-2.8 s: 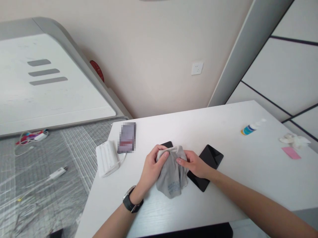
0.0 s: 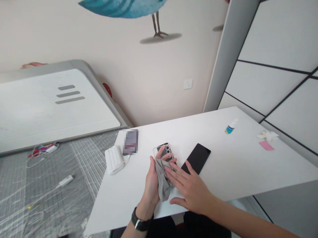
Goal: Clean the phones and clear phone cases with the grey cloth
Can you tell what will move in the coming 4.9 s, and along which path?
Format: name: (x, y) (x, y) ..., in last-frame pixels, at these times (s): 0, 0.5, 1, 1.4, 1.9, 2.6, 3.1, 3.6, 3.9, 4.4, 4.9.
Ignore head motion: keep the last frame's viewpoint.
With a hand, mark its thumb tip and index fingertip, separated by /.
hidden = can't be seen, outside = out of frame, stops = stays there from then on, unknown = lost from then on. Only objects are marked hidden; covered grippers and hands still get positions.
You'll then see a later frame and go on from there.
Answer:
grey cleaning cloth: (163, 180) (168, 177) (159, 184) (186, 141) stops
clear phone case: (164, 162) (164, 168) (160, 166) (148, 170) (153, 174) (152, 178) (163, 169) (168, 172) (167, 170) (167, 168) (166, 165)
smaller black phone: (165, 153) (165, 153) (165, 153) (165, 153) (165, 153) (163, 157) (164, 173) (162, 164) (160, 159) (159, 153) (156, 147)
left hand: (156, 156)/(165, 149) (155, 162)/(164, 153) (151, 159)/(160, 152) (134, 158)/(145, 151) (144, 170)/(132, 159) (156, 195)/(142, 172) (167, 189)/(150, 162) (165, 165)/(163, 151) (162, 156)/(165, 153) (158, 156)/(161, 154) (155, 152)/(157, 150)
right hand: (167, 198)/(164, 169) (164, 199)/(165, 169) (163, 200)/(157, 179) (186, 146)/(187, 147) (165, 173)/(161, 154) (170, 169)/(167, 146) (178, 190)/(172, 161) (177, 185)/(169, 159) (177, 183)/(169, 159) (172, 184)/(172, 159) (171, 182)/(172, 158)

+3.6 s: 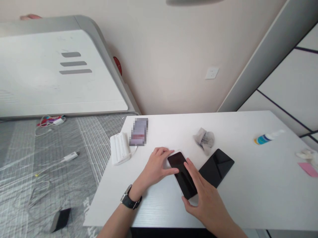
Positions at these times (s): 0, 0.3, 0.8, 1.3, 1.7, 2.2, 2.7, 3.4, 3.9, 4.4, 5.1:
grey cleaning cloth: (204, 140) (204, 140) (204, 140) (204, 140) (204, 140) (204, 140) (204, 140) (204, 140) (181, 149) (175, 157) (170, 171)
clear phone case: (182, 177) (180, 175) (180, 172) (180, 169) (174, 169) (181, 172) (179, 177) (174, 171) hidden hidden hidden
smaller black phone: (183, 175) (182, 169) (180, 164) (179, 159) (173, 163) (181, 175) (180, 185) (175, 176) (176, 166) stops
left hand: (180, 170)/(177, 151) (175, 157)/(178, 153) (171, 155)/(173, 153) (168, 151)/(170, 148) (163, 148)/(166, 145) (179, 194)/(181, 179) (175, 197)/(172, 176) (170, 190)/(163, 165) (171, 181)/(160, 159) (173, 181)/(157, 159) (171, 180)/(157, 159)
right hand: (190, 194)/(185, 164) (189, 191)/(185, 163) (184, 191)/(188, 163) (184, 189)/(189, 163) (188, 183)/(181, 169) (192, 190)/(187, 174) (188, 199)/(182, 179) (200, 160)/(197, 158) (181, 166)/(175, 158) (178, 182)/(172, 165) (177, 200)/(170, 168)

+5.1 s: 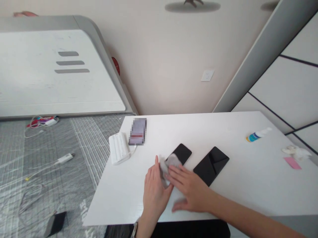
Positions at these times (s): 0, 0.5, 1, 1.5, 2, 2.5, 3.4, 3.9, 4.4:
grey cleaning cloth: (170, 168) (189, 142) (216, 137) (217, 132) (213, 139) (210, 140) (209, 155) (205, 151) (210, 153)
clear phone case: hidden (175, 161) (181, 158) (197, 156) (170, 143) (167, 145) stops
smaller black phone: (179, 157) (179, 157) (189, 158) (206, 153) (172, 142) (167, 145) stops
larger black phone: (211, 167) (211, 167) (211, 167) (219, 167) (187, 145) (185, 141) stops
left hand: (171, 177)/(157, 156) (170, 175)/(156, 155) (176, 173)/(175, 155) (209, 194)/(221, 174) (186, 164)/(193, 149) (182, 167)/(190, 149) (211, 149)/(205, 159) (205, 137)/(199, 143) (207, 165)/(205, 158)
right hand: (177, 195)/(170, 165) (187, 156)/(182, 147) (219, 136)/(214, 133) (219, 132)/(213, 128) (211, 139)/(212, 135) (213, 136)/(209, 138) (215, 153)/(209, 148) (225, 142)/(217, 140) (228, 158)/(222, 157)

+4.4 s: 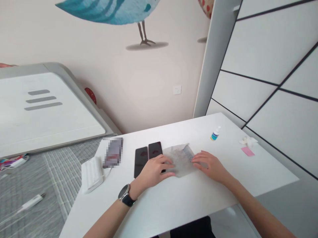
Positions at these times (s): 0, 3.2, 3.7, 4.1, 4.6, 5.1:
small spray bottle with blue label: (215, 134) (198, 157) (201, 144) (212, 127) (211, 131) (211, 131)
right hand: (194, 161)/(190, 161) (196, 157)/(187, 157) (194, 146)/(195, 142) (205, 127)/(210, 125) (217, 131)/(220, 129) (189, 149)/(188, 143)

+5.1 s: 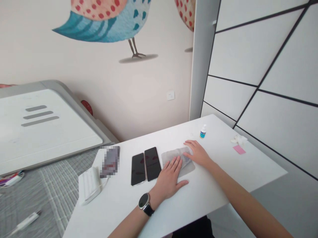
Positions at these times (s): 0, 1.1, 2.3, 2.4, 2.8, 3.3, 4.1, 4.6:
grey cleaning cloth: (179, 161) (165, 156) (169, 151) (158, 165) (159, 165) (164, 156) (168, 154) (160, 168)
larger black phone: (153, 163) (159, 168) (161, 152) stops
left hand: (188, 182)/(182, 161) (167, 182)/(156, 160) (162, 179)/(147, 157) (161, 179)/(147, 157) (162, 180)/(146, 156) (162, 180)/(146, 156) (163, 179)/(147, 155) (158, 178)/(147, 155)
right hand: (184, 152)/(183, 146) (166, 170)/(164, 160) (163, 180)/(162, 156) (162, 194)/(157, 164) (163, 194)/(158, 164) (163, 183)/(161, 158) (164, 178)/(165, 157) (163, 191)/(158, 165)

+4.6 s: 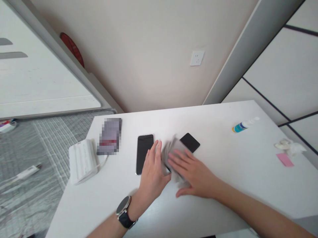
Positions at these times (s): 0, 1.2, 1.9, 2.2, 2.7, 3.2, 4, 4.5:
grey cleaning cloth: (174, 159) (173, 158) (173, 157) (172, 154) (176, 154) (187, 139) (183, 143) (177, 159)
right hand: (177, 190)/(172, 154) (177, 190)/(170, 157) (177, 190)/(170, 157) (176, 189)/(170, 157) (177, 175)/(172, 153) (178, 165)/(179, 142) (182, 169)/(178, 150) (178, 185)/(171, 167)

